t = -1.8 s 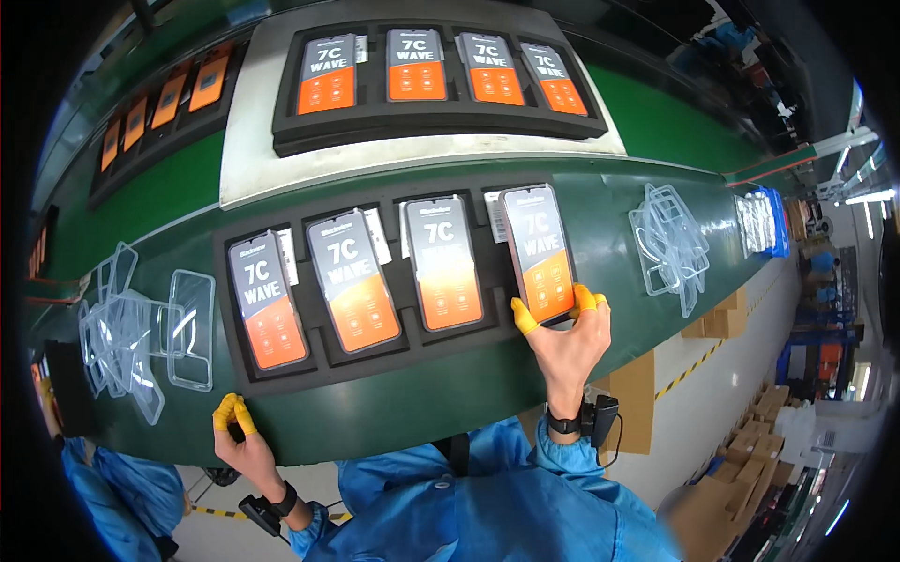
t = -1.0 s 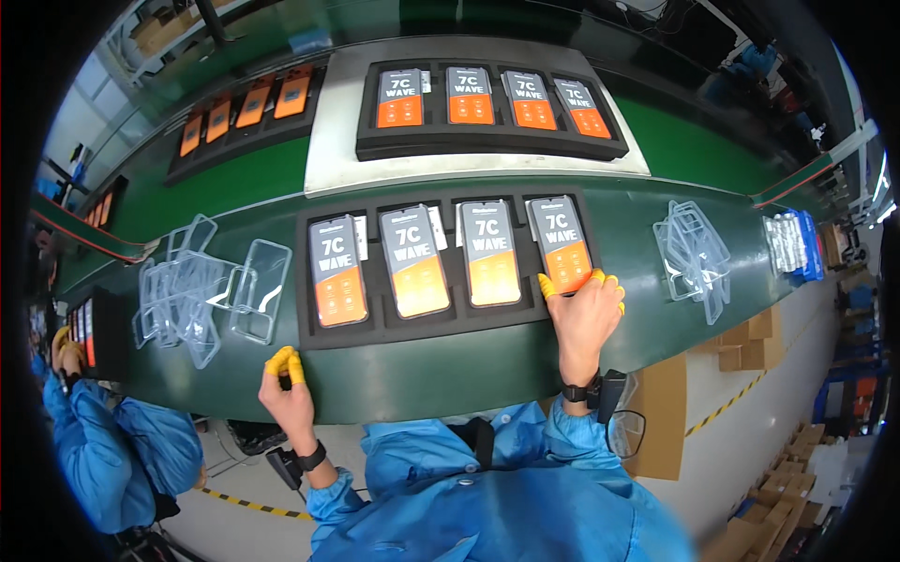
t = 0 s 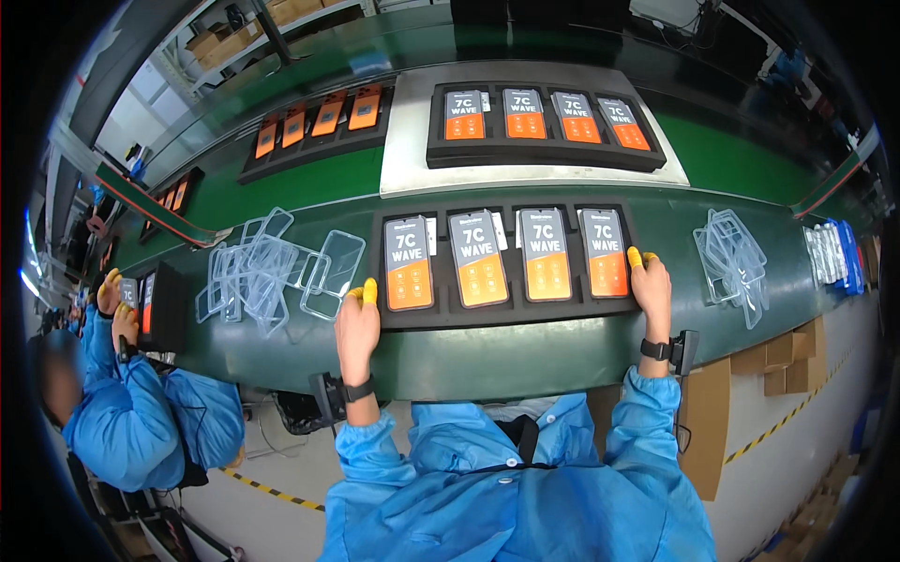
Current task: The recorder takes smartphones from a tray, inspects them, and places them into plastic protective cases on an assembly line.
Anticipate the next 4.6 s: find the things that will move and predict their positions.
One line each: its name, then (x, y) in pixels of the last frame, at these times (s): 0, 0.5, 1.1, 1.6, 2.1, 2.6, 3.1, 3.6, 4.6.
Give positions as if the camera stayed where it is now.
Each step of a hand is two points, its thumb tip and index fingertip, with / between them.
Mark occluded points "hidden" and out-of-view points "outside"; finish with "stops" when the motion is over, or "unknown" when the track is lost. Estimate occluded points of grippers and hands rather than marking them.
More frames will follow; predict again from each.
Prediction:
black foam tray of phones: (509, 263) (542, 214) (538, 126) (552, 108) stops
orange smartphone with 7C WAVE film: (605, 253) (656, 213) (622, 120) (633, 119) stops
black foam tray of phones: (315, 129) (315, 129) (315, 129) (317, 127) (310, 137) (318, 155) (323, 129) (406, 178) (540, 291)
orange smartphone with 7C WAVE film: (266, 139) (266, 139) (266, 139) (269, 132) (263, 135) (273, 145) (265, 121) (284, 144) (444, 266)
orange smartphone with 7C WAVE film: (294, 128) (294, 128) (294, 128) (298, 121) (287, 128) (295, 143) (290, 114) (341, 135) (510, 264)
orange smartphone with 7C WAVE film: (328, 115) (328, 115) (328, 115) (333, 110) (319, 121) (327, 139) (329, 107) (426, 136) (581, 265)
left hand: (365, 291)/(358, 289) (377, 214)/(388, 223) (402, 136)/(395, 132) (339, 225)/(344, 219) (301, 185)/(293, 181) (283, 181)/(290, 168) (275, 164)/(283, 152) (356, 242)/(364, 222) (514, 346)/(549, 355)
right hand: (641, 257)/(645, 256) (692, 225)/(692, 227) (654, 116)/(663, 121) (382, 153)/(376, 141) (350, 170)/(349, 161) (336, 207)/(333, 197) (348, 199)/(347, 190) (517, 305)/(515, 291) (646, 353)/(642, 341)

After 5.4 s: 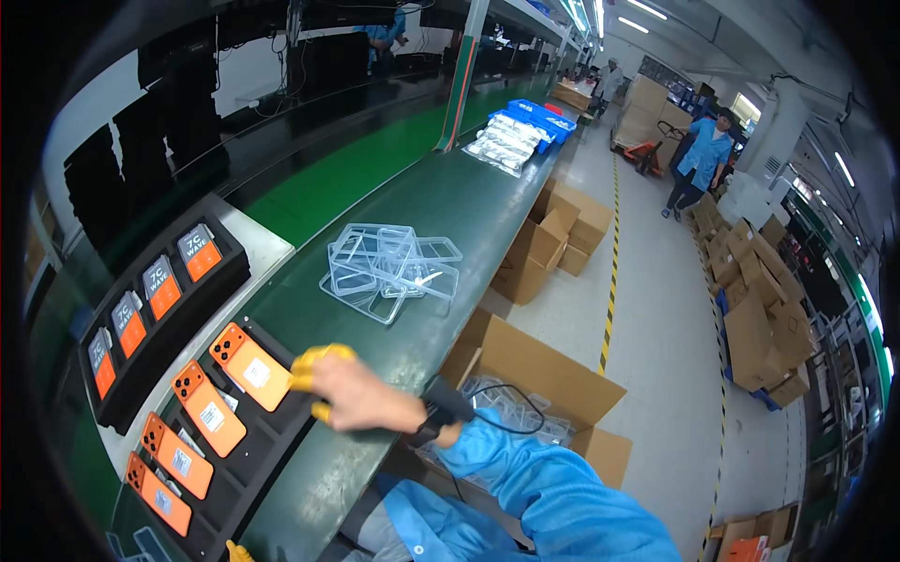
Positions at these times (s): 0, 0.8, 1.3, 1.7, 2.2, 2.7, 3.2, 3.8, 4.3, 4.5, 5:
orange smartphone with 7C WAVE film: (159, 495) (159, 495) (159, 495) (147, 483) (146, 487) (214, 539) outside outside stops
clear plastic phone case: hidden (293, 520) outside outside stops
left hand: outside/(229, 546) outside outside outside outside outside outside outside outside outside outside
right hand: (321, 389)/(306, 374) (324, 501)/(308, 504) (197, 505)/(185, 491) (168, 508)/(166, 485) (145, 494)/(148, 465) (208, 499)/(207, 524) (288, 543)/(280, 533) outside/(286, 544) outside/(282, 541) (321, 561)/(282, 539) (320, 560)/(275, 533)

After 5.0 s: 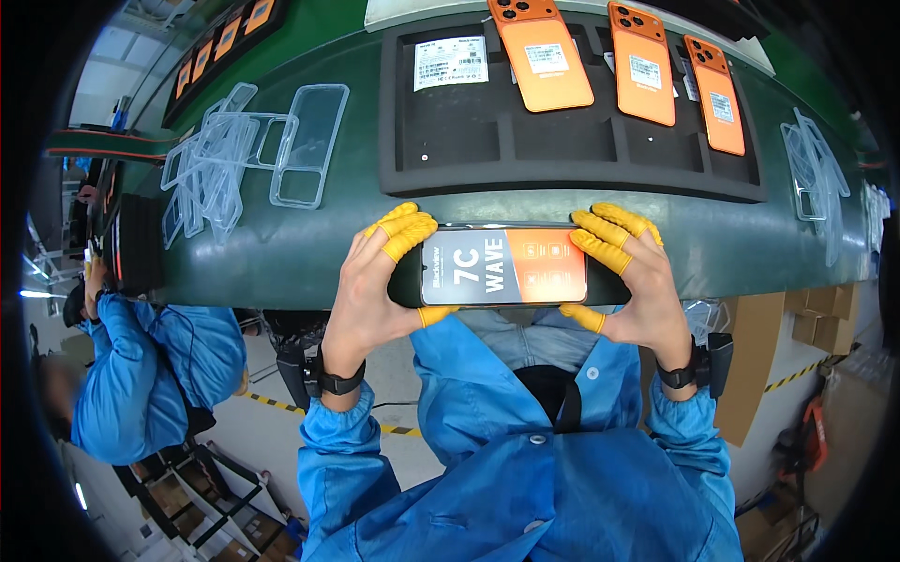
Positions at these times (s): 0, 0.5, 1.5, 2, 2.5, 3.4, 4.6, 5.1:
orange smartphone with 7C WAVE film: (503, 266) (506, 267) (517, 259) (525, 246) (547, 231) (459, 223) (427, 91) (441, 94)
clear plastic phone case: (503, 261) (506, 266) (516, 253) (525, 241) (547, 227) (459, 221) (426, 91) (440, 94)
left hand: (448, 301)/(431, 230) (454, 308)/(422, 192) (468, 311)/(414, 202) (446, 253)/(437, 214) (469, 238)/(462, 200) (505, 275)/(505, 249) (428, 98)/(407, 73) (426, 98)/(392, 76)
right hand: (575, 302)/(581, 235) (577, 303)/(583, 241) (563, 297)/(604, 209) (570, 302)/(581, 234) (596, 288)/(600, 229) (521, 294)/(531, 222) (674, 263)/(661, 230) (736, 248)/(725, 226)

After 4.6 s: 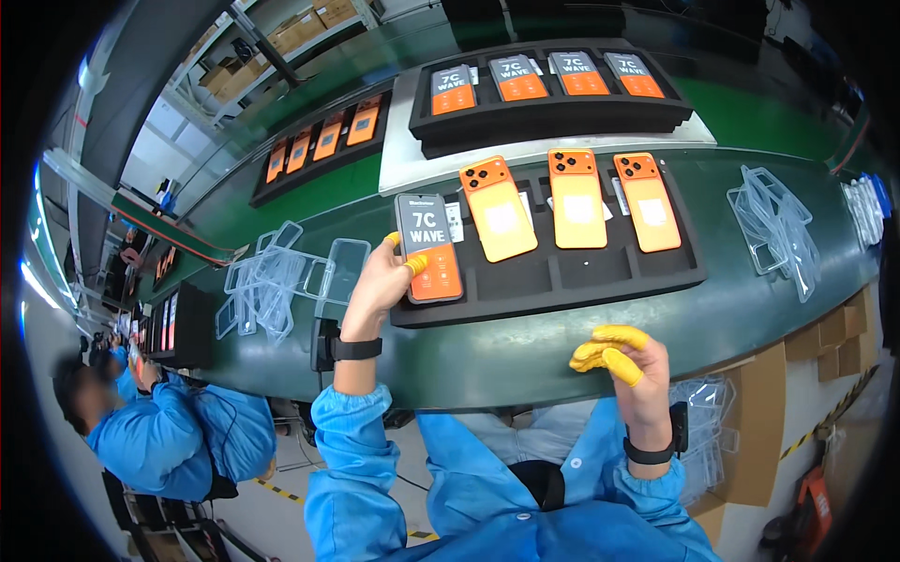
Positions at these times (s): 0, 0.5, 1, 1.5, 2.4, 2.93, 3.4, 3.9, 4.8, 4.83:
orange smartphone with 7C WAVE film: (498, 209) (498, 209) (498, 209) (498, 209) (501, 194) (478, 386) (479, 373) stops
clear plastic phone case: hidden hidden (781, 223) (527, 296) (479, 369) (477, 363) (484, 358) (483, 368) stops
left hand: (427, 257)/(413, 234) (426, 255)/(404, 236) (454, 250)/(446, 226) (486, 341)/(487, 306) (473, 401)/(438, 353) (449, 391)/(405, 329) (459, 406)/(406, 327) (456, 414)/(410, 326) (455, 406)/(421, 333) (456, 406)/(423, 333)
right hand: (603, 357)/(591, 335) (670, 331)/(659, 316) (774, 229)/(776, 220) (536, 404)/(528, 372) (517, 191)/(531, 181) (510, 414)/(493, 401) (507, 409)/(488, 388) (524, 397)/(519, 347) (525, 396)/(518, 335) (524, 396)/(520, 331)

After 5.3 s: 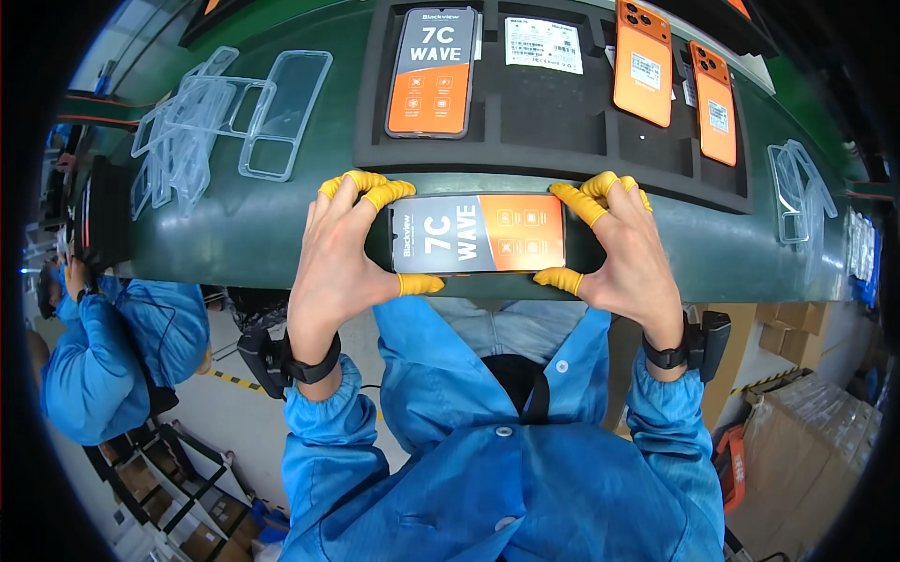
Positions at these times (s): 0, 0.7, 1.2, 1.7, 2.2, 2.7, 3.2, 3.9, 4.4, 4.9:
orange smartphone with 7C WAVE film: (478, 233) (507, 239) (528, 205) (538, 189) (494, 177) (468, 141) (409, 224) (403, 242) (585, 104) (553, 70)
clear plastic phone case: (478, 233) (507, 233) (527, 201) (535, 186) (484, 175) (457, 141) (405, 222) (405, 241) (584, 105) (552, 71)
left hand: (420, 280)/(408, 192) (423, 279)/(404, 211) (457, 217)/(444, 169) (446, 183)/(439, 145) (553, 242)/(546, 201) (526, 203)/(513, 153) (307, 177)/(428, 81) (273, 195)/(466, 105) (451, 68)/(444, 39) (471, 129)/(450, 57)
right hand: (554, 275)/(570, 194) (578, 303)/(603, 196) (586, 249)/(594, 196) (582, 247)/(602, 197) (556, 252)/(575, 185) (535, 245)/(540, 182) (498, 296)/(490, 275) (481, 339)/(455, 331) (597, 146)/(601, 124) (584, 97)/(588, 102)

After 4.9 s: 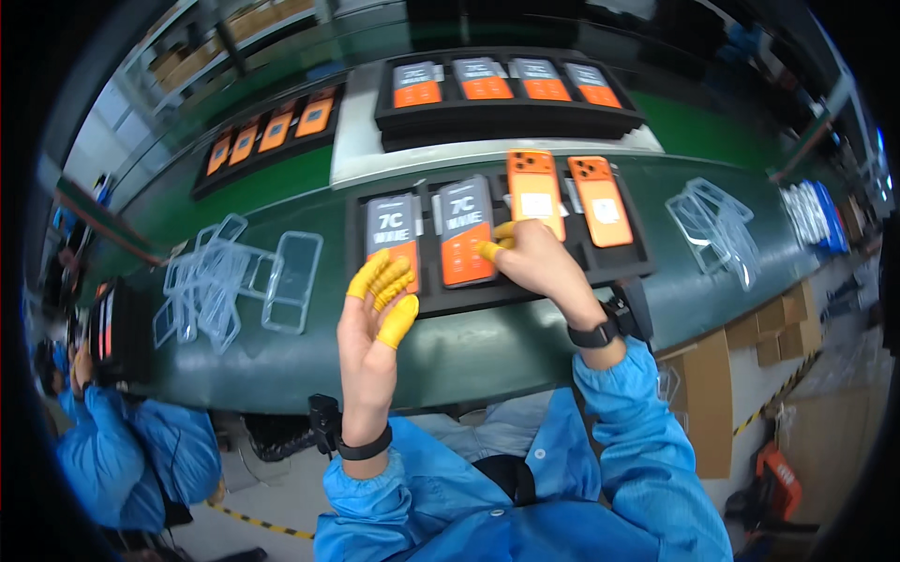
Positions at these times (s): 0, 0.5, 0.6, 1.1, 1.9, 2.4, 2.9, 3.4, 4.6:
orange smartphone with 7C WAVE film: (534, 194) (534, 194) (534, 194) (534, 194) (519, 276) (470, 393) (468, 374) (466, 371) (471, 378)
clear plastic phone case: hidden (714, 214) (715, 210) (473, 368) (460, 364) (460, 364) (463, 359) (465, 368) (471, 376)
left hand: (409, 296)/(391, 250) (543, 278)/(540, 241) (536, 295)/(535, 254) (411, 356)/(403, 329) (439, 383)/(408, 348) (435, 430)/(429, 371) (443, 406)/(433, 352) (440, 411)/(407, 335) (427, 409)/(408, 365)
right hand: (487, 246)/(495, 245) (719, 217)/(723, 199) (718, 218)/(720, 205) (520, 354)/(526, 322) (572, 262)/(516, 272) (527, 357)/(506, 359) (521, 394)/(512, 349) (526, 386)/(518, 343) (509, 404)/(530, 345)

